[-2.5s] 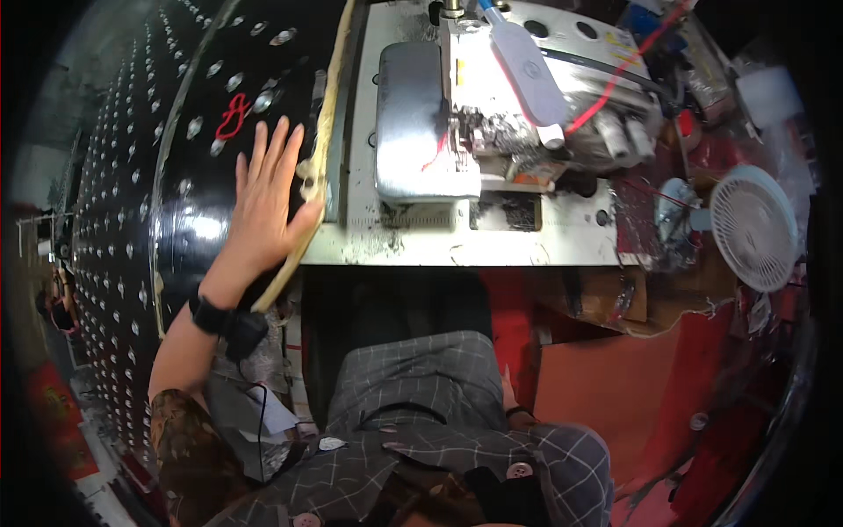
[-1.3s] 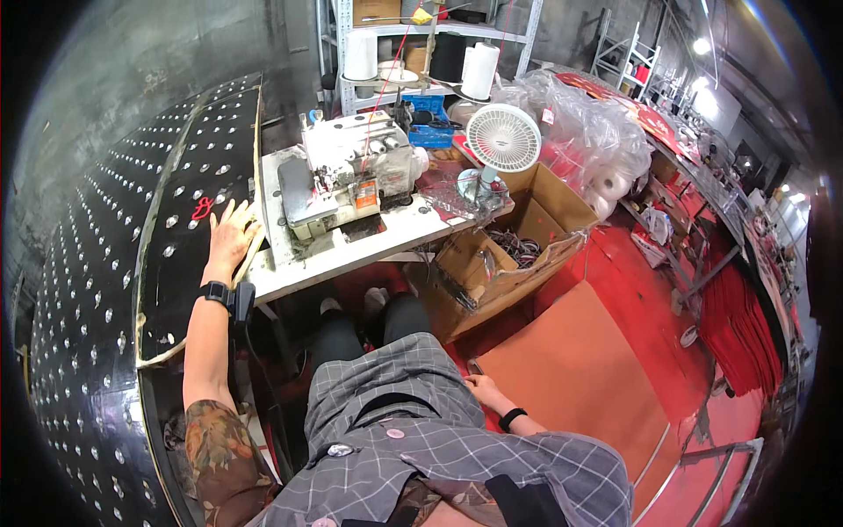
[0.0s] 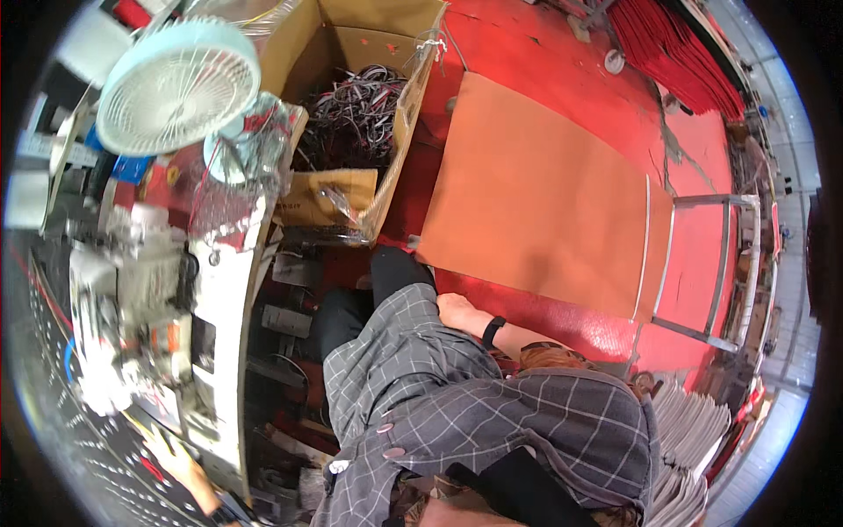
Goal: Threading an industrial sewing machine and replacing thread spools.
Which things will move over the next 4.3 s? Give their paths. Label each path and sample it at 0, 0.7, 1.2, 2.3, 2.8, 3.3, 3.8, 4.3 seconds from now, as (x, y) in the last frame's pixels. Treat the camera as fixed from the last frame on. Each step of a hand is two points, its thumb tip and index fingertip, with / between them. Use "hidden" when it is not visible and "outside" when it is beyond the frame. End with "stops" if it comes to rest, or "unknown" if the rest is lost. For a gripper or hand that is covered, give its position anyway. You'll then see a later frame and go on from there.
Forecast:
black scissors: (127, 132) (127, 132) (127, 132) (127, 132) (127, 132) (127, 132) (133, 133) (183, 76)
left hand: (169, 440)/(153, 426) (277, 401)/(268, 393) (350, 236)/(360, 254) outside (324, 51)/(327, 66) (364, 25)/(368, 37) (151, 120)/(130, 138) (204, 68)/(199, 81)
right hand: (444, 309)/(443, 307) (548, 346)/(547, 344) (580, 342)/(576, 353) (606, 91)/(609, 99) outside outside outside outside

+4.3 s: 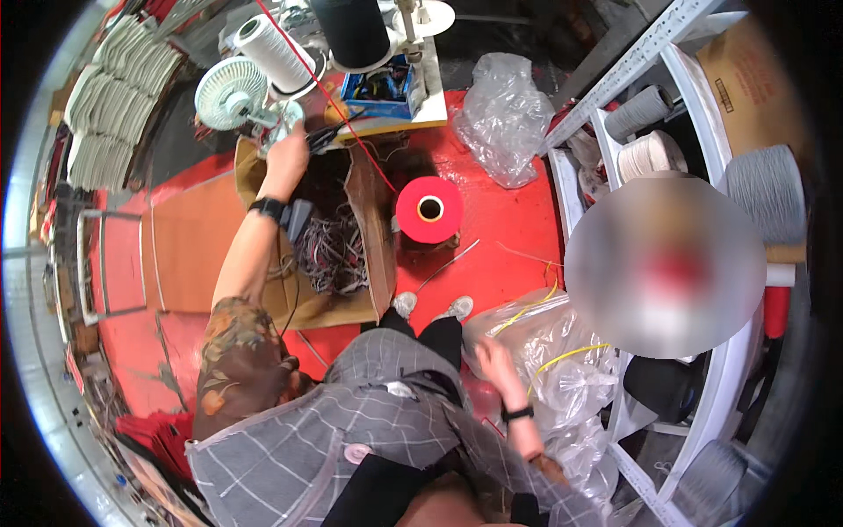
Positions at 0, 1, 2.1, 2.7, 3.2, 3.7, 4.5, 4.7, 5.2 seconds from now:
large red yarn cone: (429, 209) (429, 209) (422, 215) (543, 230) (788, 332) (784, 318) (776, 338) stops
black scissors: (327, 133) (439, 248) (495, 265) (571, 298) (740, 383) (710, 368) (635, 351) (631, 352) (631, 321)
left hand: (299, 141)/(300, 133) (387, 259)/(375, 241) (452, 218)/(429, 216) (545, 230)/(537, 224) (791, 366)/(794, 342) unknown
right hand: (480, 347)/(481, 337) (433, 251)/(431, 256) (490, 272)/(481, 296) (547, 299)/(556, 295) (741, 363)/(746, 376) (736, 378)/(735, 375) (620, 358)/(637, 345) (615, 360)/(628, 354) (619, 333)/(632, 319)

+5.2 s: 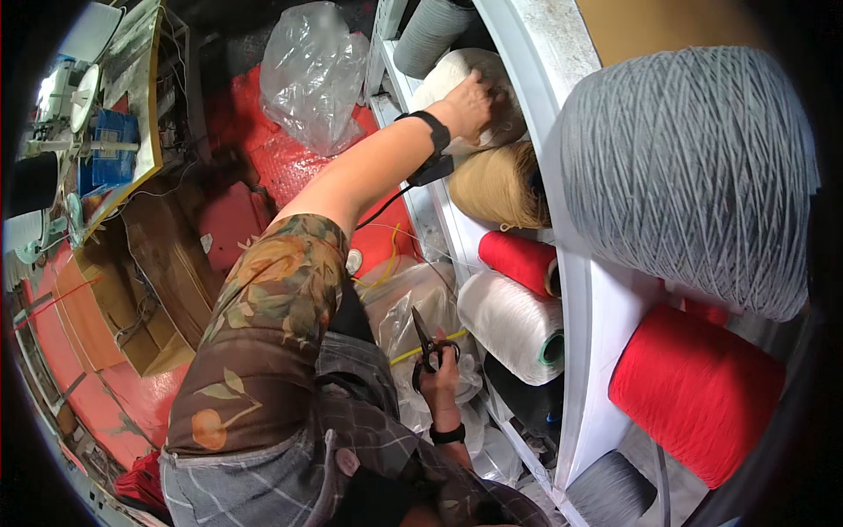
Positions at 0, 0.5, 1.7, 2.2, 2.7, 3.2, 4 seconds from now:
black scissors: (427, 348) (410, 315) (278, 293) (272, 298) (303, 306) (304, 305) (167, 293)
cream yarn spool: (466, 99) (433, 101) (185, 239) stops
left hand: (470, 145)/(486, 106) (437, 129)/(464, 71) (210, 263)/(198, 244) (238, 281)/(241, 286) (258, 270)/(263, 273) (259, 261)/(266, 259) (120, 322)/(122, 321)
right hand: (419, 358)/(437, 340) (403, 319)/(419, 298) (277, 312)/(277, 292) (269, 312)/(271, 300) (298, 318)/(300, 307) (299, 316)/(300, 308) (166, 312)/(164, 299)

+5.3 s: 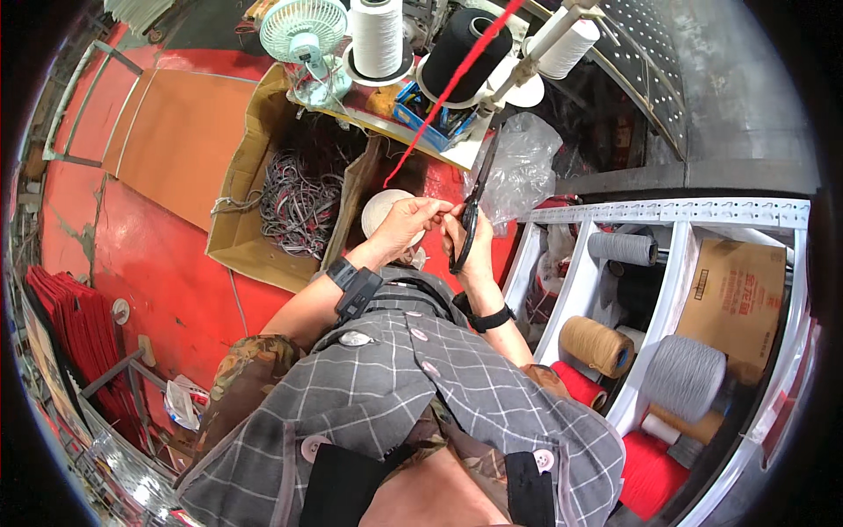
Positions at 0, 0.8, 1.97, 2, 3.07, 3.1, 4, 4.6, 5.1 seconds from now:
black scissors: (472, 211) (505, 217) (535, 209) (538, 210) (501, 212) (498, 210) (465, 191) (415, 140) (419, 113)
cream yarn strand: (445, 213) (459, 237) (503, 108) (506, 103) (417, 125) (416, 135) (397, 173) (367, 174) (354, 169)
left hand: (441, 206)/(453, 209) (434, 186)/(443, 189) (496, 90)/(503, 97) (500, 78)/(509, 85) (424, 143)/(425, 144) (423, 151)/(424, 151) (401, 182)/(404, 180) (367, 186)/(370, 182) (354, 180)/(357, 175)
right hand: (446, 214)/(454, 214) (483, 227)/(484, 223) (511, 212)/(512, 206) (516, 214)/(516, 207) (487, 217)/(483, 216) (485, 218)/(478, 217) (459, 196)/(454, 210) (416, 127)/(418, 128) (420, 122)/(420, 116)

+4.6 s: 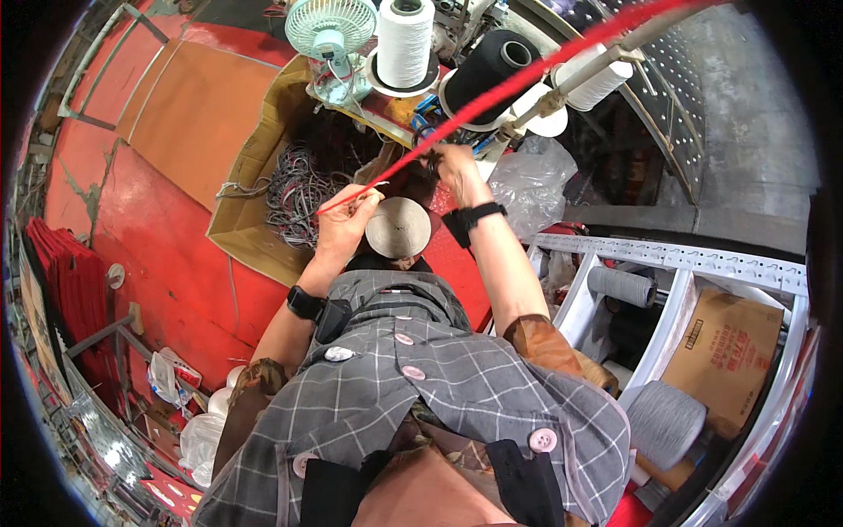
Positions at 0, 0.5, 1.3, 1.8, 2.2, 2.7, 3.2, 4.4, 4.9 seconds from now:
black scissors: (429, 153) (438, 125) (449, 139) stops
cream yarn strand: (375, 187) (363, 181) (380, 197) (397, 216) (415, 210) (439, 223) (453, 234) (461, 251) (459, 245)
left hand: (374, 199)/(378, 196) (361, 192)/(366, 187) (378, 213)/(385, 203) (391, 225)/(394, 221) (401, 220)/(410, 220) (426, 231)/(433, 222) (440, 246)/(446, 231) (453, 256)/(460, 248) (455, 246)/(454, 242)
right hand: (432, 140)/(434, 141) (437, 134)/(439, 128) (406, 182)/(393, 185) (433, 191)/(427, 192) (442, 215)/(441, 218) (450, 230)/(446, 229) (458, 243)/(455, 239) (465, 257)/(460, 257) (464, 253)/(460, 255)

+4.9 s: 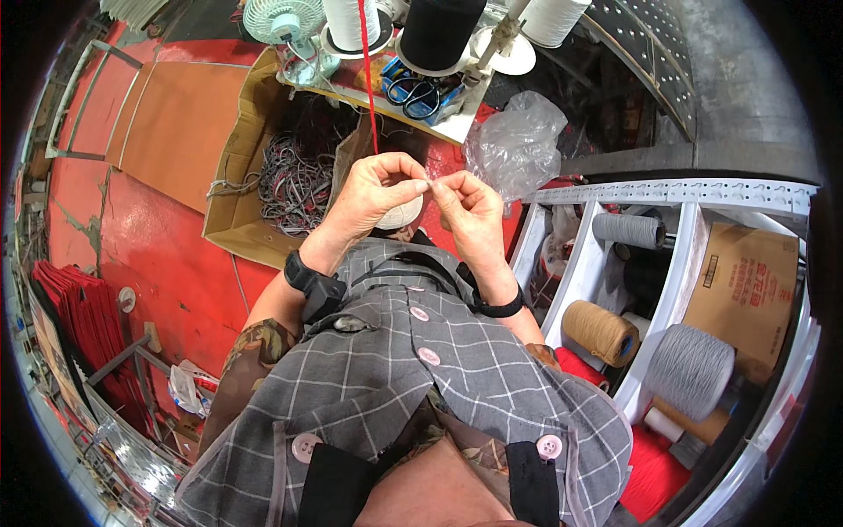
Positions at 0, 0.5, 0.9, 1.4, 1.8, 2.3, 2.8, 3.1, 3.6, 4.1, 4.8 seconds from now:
cream yarn strand: (429, 182) (429, 171) (428, 169) (424, 159) (418, 143) (421, 142) (422, 149) (424, 153) (421, 153) (428, 154) (436, 177)
left hand: (424, 183)/(423, 180) (422, 179)/(421, 172) (423, 176)/(421, 169) (417, 161)/(414, 159) (410, 142)/(411, 145) (413, 141)/(416, 145) (418, 151)/(420, 154) (412, 159)/(418, 158) (417, 160)/(418, 157) (415, 150)/(417, 156) (431, 196)/(436, 194)
right hand: (436, 189)/(433, 194) (437, 179)/(438, 176) (434, 174)/(437, 173) (436, 159)/(442, 156) (424, 159)/(433, 160) (430, 141)/(426, 155) (428, 152)/(426, 163) (429, 153)/(428, 166) (425, 153)/(427, 166) (449, 147)/(438, 158) (460, 140)/(459, 162)

